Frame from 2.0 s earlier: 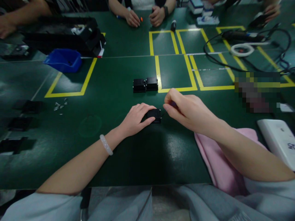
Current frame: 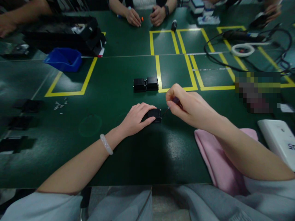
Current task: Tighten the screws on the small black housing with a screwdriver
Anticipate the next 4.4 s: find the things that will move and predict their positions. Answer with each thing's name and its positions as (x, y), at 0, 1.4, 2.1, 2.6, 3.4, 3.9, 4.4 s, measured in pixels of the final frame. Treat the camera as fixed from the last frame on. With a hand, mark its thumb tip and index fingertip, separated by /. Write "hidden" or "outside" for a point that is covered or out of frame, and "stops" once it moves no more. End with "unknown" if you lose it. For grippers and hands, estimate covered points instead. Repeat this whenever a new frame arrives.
right hand: (168, 104)/(168, 102) (166, 107)/(168, 106) (166, 107)/(171, 107) (166, 107)/(169, 106) (168, 106)/(168, 105) (168, 107)/(167, 105) (167, 107)/(169, 107)

